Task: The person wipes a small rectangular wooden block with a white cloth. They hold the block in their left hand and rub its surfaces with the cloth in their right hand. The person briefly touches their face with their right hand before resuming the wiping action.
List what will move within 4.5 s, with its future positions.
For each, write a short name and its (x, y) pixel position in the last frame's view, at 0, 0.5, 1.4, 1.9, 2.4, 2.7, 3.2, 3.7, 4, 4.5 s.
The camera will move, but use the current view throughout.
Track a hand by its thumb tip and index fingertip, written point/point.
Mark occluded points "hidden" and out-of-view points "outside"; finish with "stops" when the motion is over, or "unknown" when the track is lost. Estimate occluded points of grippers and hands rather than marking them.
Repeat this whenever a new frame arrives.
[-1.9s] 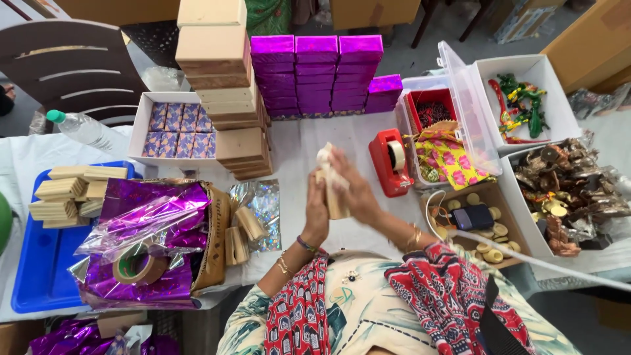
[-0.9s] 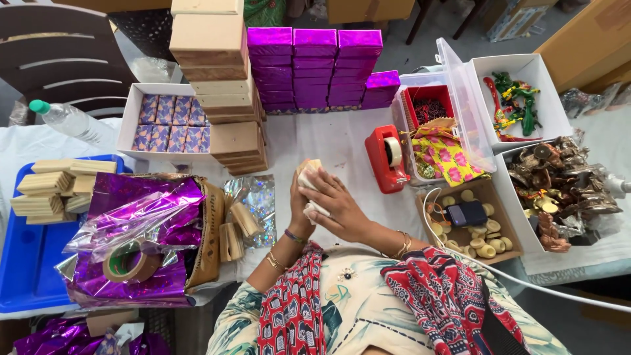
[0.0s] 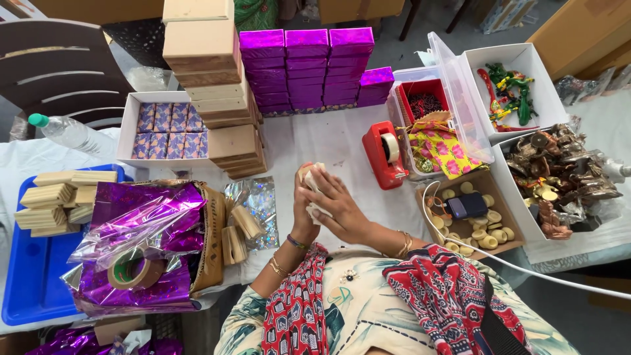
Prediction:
small rectangular wooden block: (312, 180) (317, 182) (317, 182) (321, 177) (339, 192) (316, 177) (306, 184) (306, 184) (305, 179) (306, 178)
white cloth: (315, 194) (321, 190) (322, 189) (326, 181) (333, 165) (327, 179) (320, 180) (317, 179) (321, 176) (314, 182)
left hand: (300, 183)/(310, 164) (309, 178)/(319, 164) (311, 177)/(320, 164) (321, 176)/(326, 159) (329, 180)/(329, 161) (312, 172)/(322, 159) (313, 184)/(308, 165) (307, 181)/(312, 164) (301, 182)/(310, 164) (300, 176)/(310, 163)
right hand: (314, 211)/(302, 189) (318, 199)/(307, 178) (320, 197)/(309, 176) (322, 191)/(308, 171) (329, 176)/(318, 156) (320, 206)/(306, 190) (310, 207)/(293, 194) (309, 200)/(293, 183) (309, 210)/(297, 194) (312, 210)/(297, 189)

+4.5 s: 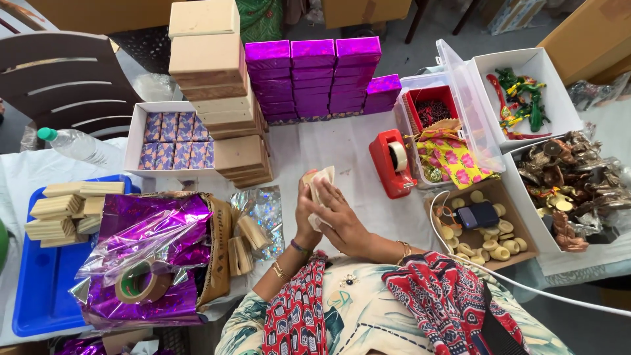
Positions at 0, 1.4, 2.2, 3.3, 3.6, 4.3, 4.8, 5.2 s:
small rectangular wooden block: (314, 187) (317, 175) (337, 196) (325, 188) (325, 190) (346, 200) (342, 204) (335, 198)
white cloth: (321, 192) (337, 186) (336, 157) (335, 179) (338, 178) (346, 163) (339, 178) (335, 180)
left hand: (307, 185)/(317, 172) (313, 179)/(296, 161) (325, 182)/(328, 167) (321, 184)/(325, 169) (320, 185)/(328, 171) (335, 186)/(346, 178) (329, 187)/(341, 180) (324, 185)/(334, 174)
right hand: (320, 221)/(305, 199) (336, 189)/(329, 163) (335, 177)/(325, 151) (331, 206)/(313, 187) (330, 207)/(312, 187) (342, 170)/(335, 146) (335, 174)/(325, 155) (328, 182)/(321, 158)

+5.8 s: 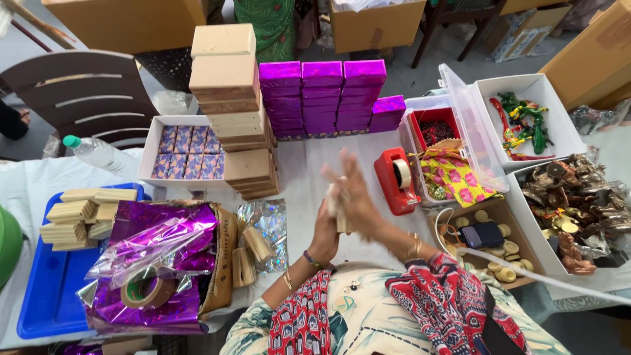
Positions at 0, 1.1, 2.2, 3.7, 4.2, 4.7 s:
small rectangular wooden block: (341, 217) (329, 202) (351, 225) (337, 226) (335, 245) (332, 247)
white cloth: (334, 197) (335, 202) (351, 188) (335, 206) (345, 225) (339, 227)
left hand: (333, 199)/(341, 189) (324, 204)/(330, 186) (344, 211)/(356, 210) (331, 209)/(338, 197) (340, 232)/(339, 218) (335, 233)/(333, 220)
right hand: (333, 188)/(324, 169) (317, 226)/(304, 208) (346, 181)/(343, 159) (329, 202)/(324, 173) outside outside

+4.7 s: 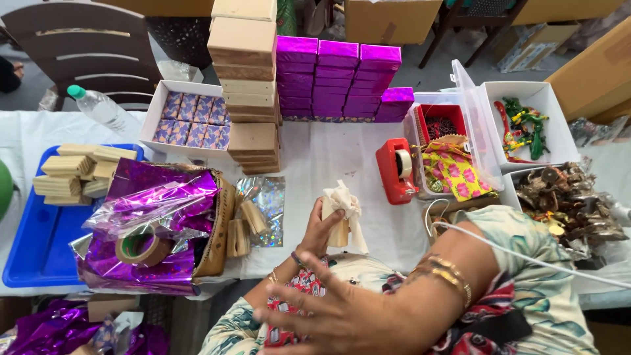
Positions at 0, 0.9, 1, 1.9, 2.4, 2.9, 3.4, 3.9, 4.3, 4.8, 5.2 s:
small rectangular wooden block: (336, 225) (339, 226) (339, 225) (347, 216) (347, 213) (346, 212) (346, 208) (338, 163) (336, 170) (344, 198) (345, 206)
white cloth: (345, 206) (349, 207) (349, 206) (357, 196) (358, 195) (356, 193) (357, 188) (352, 173) (345, 184) (358, 189) (361, 206)
left hand: (341, 211)/(339, 199) (343, 213)/(340, 202) (343, 211)/(340, 200) (352, 201)/(347, 190) (351, 200)/(346, 189) (350, 198)/(346, 188) (348, 193)/(347, 185) (320, 156)/(336, 150) (322, 159)/(336, 160) (341, 176)/(344, 165) (345, 182)/(348, 172)
right hand: (307, 350)/(261, 345) (341, 345)/outside (338, 341)/outside (361, 317)/(314, 332) (362, 312)/(312, 328) (370, 322)/(335, 320) (346, 209)/(341, 170) (349, 196)/(348, 187) (345, 199)/(341, 189) (372, 230)/(359, 211) (487, 350)/(473, 314)

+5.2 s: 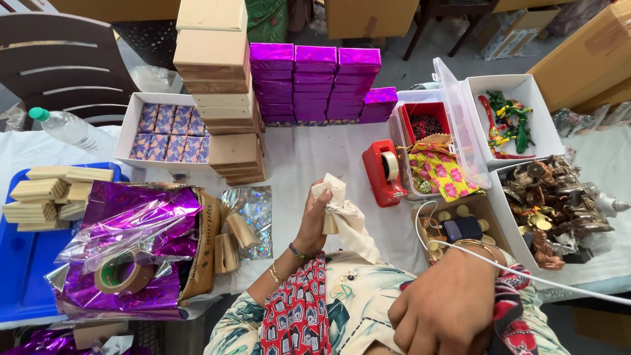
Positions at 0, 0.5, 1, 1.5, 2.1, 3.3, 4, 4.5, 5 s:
small rectangular wooden block: (328, 215) (329, 218) (327, 219) (328, 220) (322, 205) (319, 197) (320, 194) (324, 195) (316, 196)
white cloth: (345, 215) (346, 218) (342, 217) (344, 217) (330, 191) (327, 171) (329, 168) (334, 171) (325, 170)
left hand: (327, 191)/(331, 179) (327, 194)/(331, 182) (325, 195)/(327, 183) (327, 195)/(330, 183) (314, 180)/(316, 169) (316, 173)/(318, 158) (319, 169)/(319, 154) (323, 170)/(327, 156) (315, 171)/(318, 159)
right hand: outside/(455, 336) outside (397, 340)/(363, 322) outside/(371, 352) (333, 213)/(338, 180) (420, 293)/(394, 299) (410, 324)/(409, 343) (370, 260)/(346, 252) (362, 226)/(358, 221)

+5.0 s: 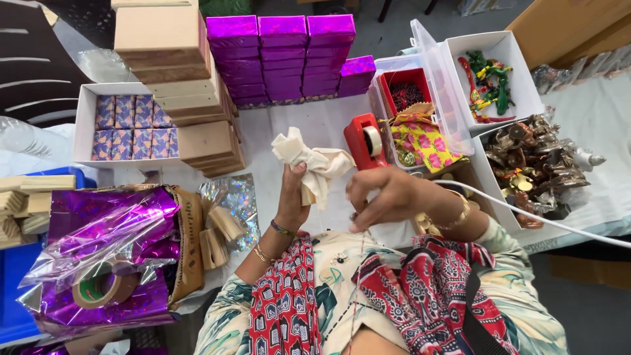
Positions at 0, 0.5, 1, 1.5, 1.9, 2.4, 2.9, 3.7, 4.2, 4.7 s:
small rectangular wooden block: (306, 190) (323, 192) (301, 161) (297, 157) (302, 161) (313, 159) (304, 158) (303, 154) (319, 171) (310, 154)
white cloth: (314, 161) (316, 158) (321, 188) (312, 181) (317, 186) (321, 188) (309, 164) (304, 133) (322, 154) (321, 165)
left hand: (302, 164)/(305, 148) (319, 167)/(317, 149) (294, 163)/(297, 143) (285, 157)/(290, 141) (291, 162)/(298, 146) (305, 157)/(311, 141) (292, 153)/(297, 136) (290, 154)/(302, 136) (306, 158)/(307, 144) (310, 155)/(309, 142)
right hand: (361, 234)/(356, 228) (321, 171)/(312, 146) (358, 259)/(334, 241) (404, 344)/(398, 337) (392, 311)/(376, 296) (330, 186)/(319, 140) (300, 132)/(294, 109) (295, 143)/(295, 132) (318, 126)/(315, 133) (315, 144)/(316, 128)

